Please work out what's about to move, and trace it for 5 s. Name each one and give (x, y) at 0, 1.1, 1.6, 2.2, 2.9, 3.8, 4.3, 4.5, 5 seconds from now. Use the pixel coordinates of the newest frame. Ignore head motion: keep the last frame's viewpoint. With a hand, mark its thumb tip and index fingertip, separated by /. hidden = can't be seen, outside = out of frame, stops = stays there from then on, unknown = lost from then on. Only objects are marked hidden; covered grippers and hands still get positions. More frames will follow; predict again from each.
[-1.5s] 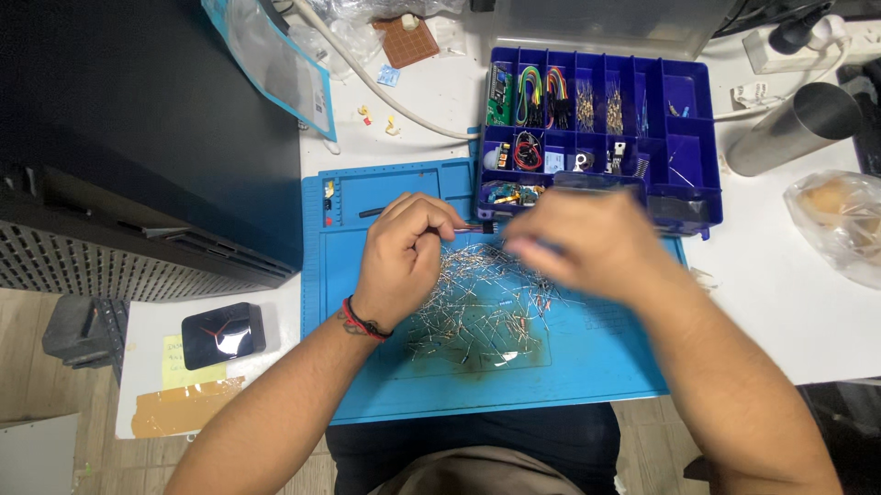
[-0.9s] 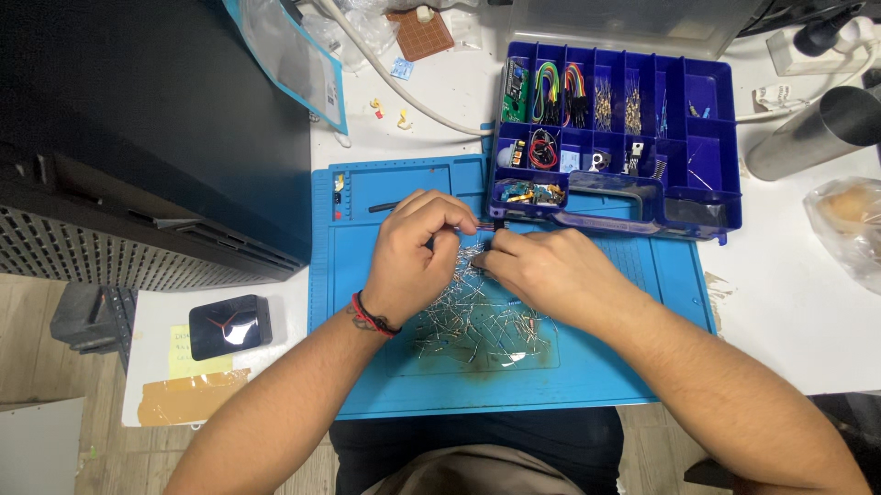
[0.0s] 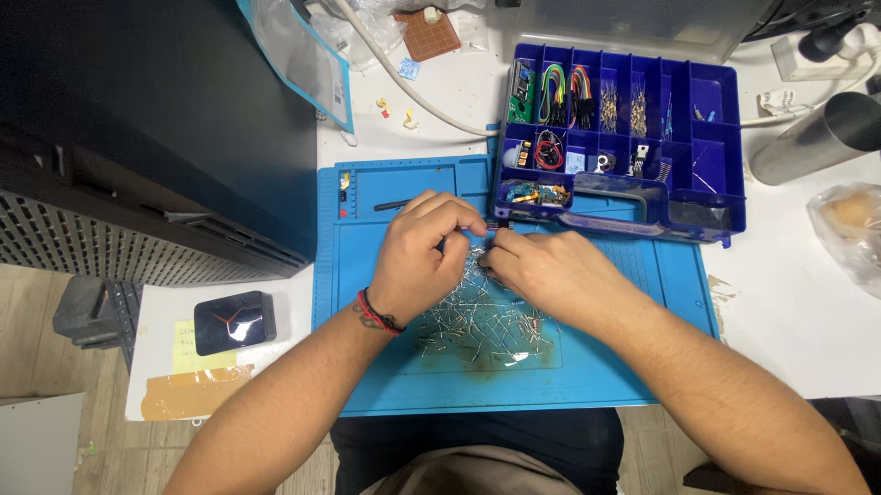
left hand: (455, 221)/(481, 235) (503, 246)/(507, 235) (505, 241)/(512, 233) (506, 247)/(507, 240) (510, 250)/(509, 237) (507, 251)/(516, 245) (505, 248)/(514, 242) (506, 249)/(515, 246) (511, 256)/(519, 248)
right hand: (501, 266)/(504, 268) (520, 240)/(523, 240) (521, 236)/(517, 236) (522, 232)/(520, 232) (520, 235)/(522, 236) (520, 233)/(521, 238) (517, 236)/(521, 242) stops

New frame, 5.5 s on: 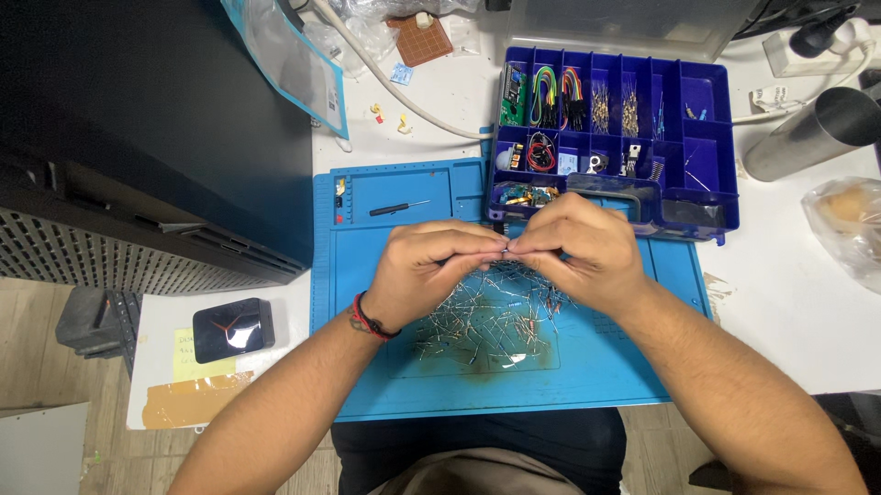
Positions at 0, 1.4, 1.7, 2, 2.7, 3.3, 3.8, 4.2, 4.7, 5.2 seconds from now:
left hand: (497, 254)/(506, 251) (399, 194)/(396, 169) (367, 186)/(375, 167) (374, 185)/(386, 171) (387, 188)/(394, 175) (449, 225)/(441, 200) (457, 228)/(456, 211) (450, 221)/(453, 203) stops
right hand: (510, 240)/(510, 247) (540, 207)/(540, 190) (450, 303)/(442, 281) (454, 295)/(457, 278) (460, 287)/(467, 272) (503, 367)/(499, 322) (489, 375)/(477, 330) (485, 334)/(488, 319) (470, 348)/(484, 348) (463, 338)/(476, 340)

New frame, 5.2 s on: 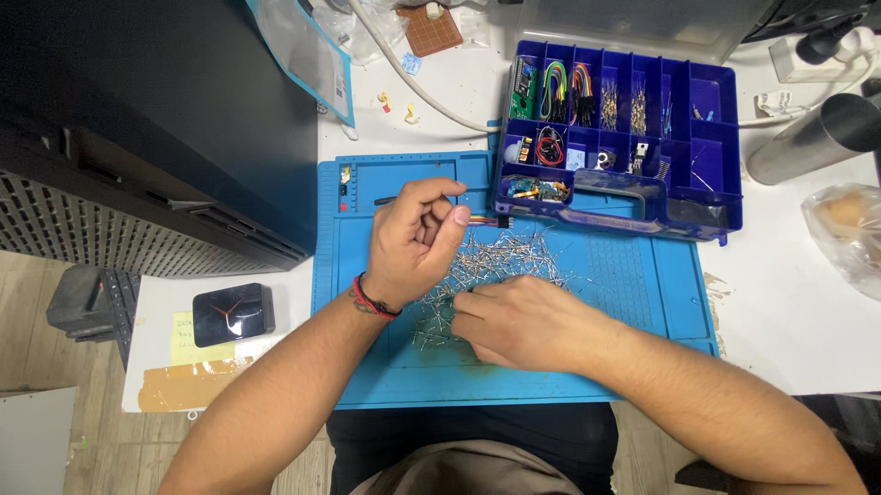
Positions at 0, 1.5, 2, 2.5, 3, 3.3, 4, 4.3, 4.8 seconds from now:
small blue component with wire leads: hidden hidden hidden (493, 249) (504, 235) (504, 242) stops
left hand: (457, 207)/(459, 191) (458, 209)/(460, 193) (458, 209)/(460, 193) (481, 234)/(479, 201) (496, 236)/(501, 223) (501, 238)/(509, 235) (500, 246)/(505, 245) stops
right hand: (467, 328)/(480, 331) (468, 300)/(474, 296) (464, 300)/(469, 300) (504, 255)/(499, 251) (511, 237)/(512, 227) (506, 242)/(507, 238) (510, 250)/(516, 250) (510, 247)/(512, 248) (516, 240)/(516, 240)

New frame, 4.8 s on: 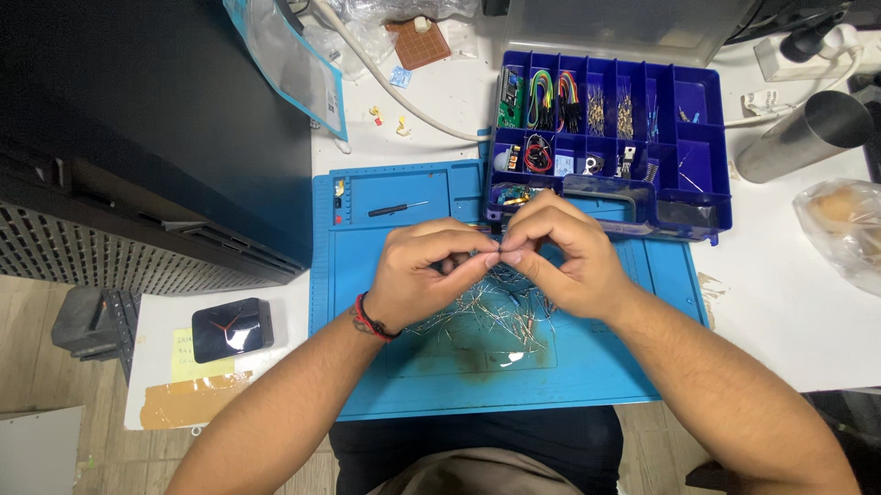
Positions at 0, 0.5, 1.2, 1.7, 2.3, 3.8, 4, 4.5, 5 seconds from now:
left hand: (493, 252)/(495, 252) (495, 257)/(497, 254) (488, 249)/(499, 242) (488, 248)/(497, 241) (488, 244)/(498, 237) (482, 238)/(491, 236) (484, 237)/(490, 234) (491, 244)/(493, 238) (492, 248)/(500, 240)

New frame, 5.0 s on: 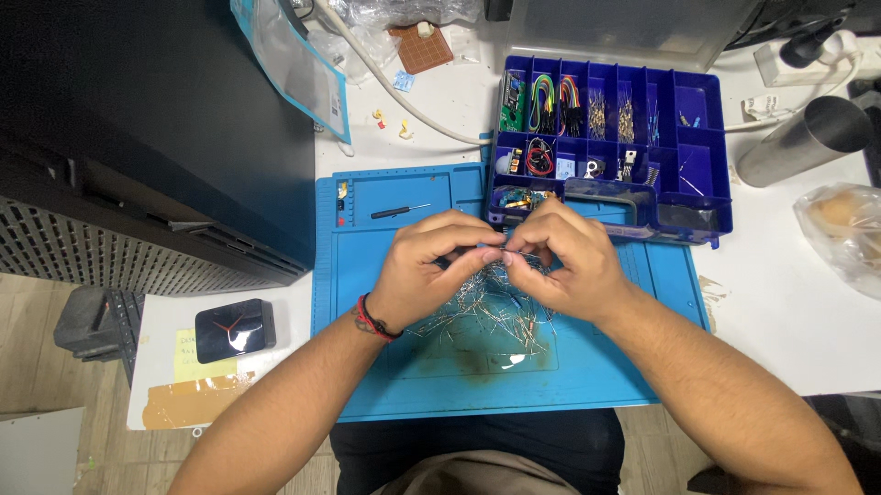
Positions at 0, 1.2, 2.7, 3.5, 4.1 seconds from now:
small blue component with wire leads: (501, 247) (500, 246) (497, 230) (614, 121) hidden
left hand: (494, 250)/(502, 242) (491, 243)/(501, 241) (485, 234)/(490, 229) (451, 214)/(456, 194) (418, 194)/(422, 183)
right hand: (503, 248)/(510, 246) (501, 244)/(507, 243) (512, 225)/(508, 221) (629, 134)/(646, 146) (600, 145)/(620, 135)

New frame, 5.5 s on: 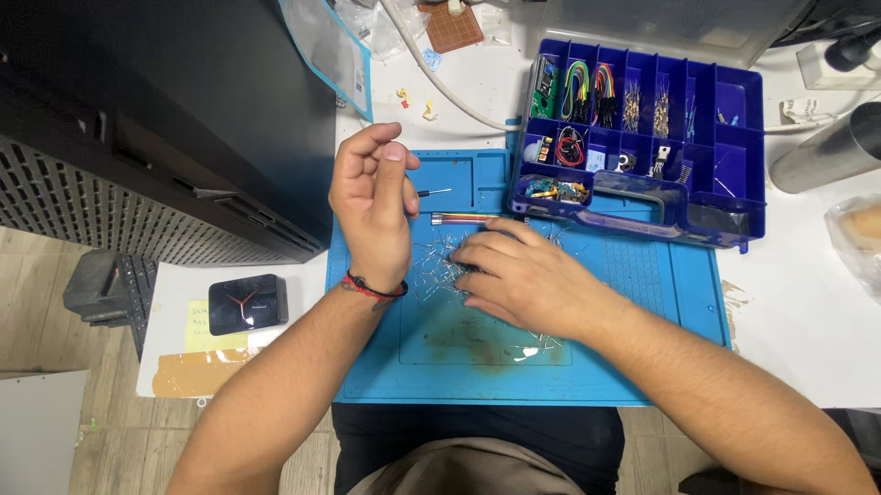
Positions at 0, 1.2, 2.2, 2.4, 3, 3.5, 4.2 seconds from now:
left hand: (388, 147)/(394, 128) (399, 150)/(405, 133) (517, 234)/(520, 228) (524, 247)/(526, 227) (516, 233)/(522, 212) (518, 235)/(524, 235) (518, 229)/(529, 225)
right hand: (458, 302)/(463, 281) (457, 294)/(466, 290) (528, 235)/(533, 231) (524, 233)/(529, 229) (531, 227)/(528, 228) (539, 225)/(537, 224) (537, 217)/(535, 217)

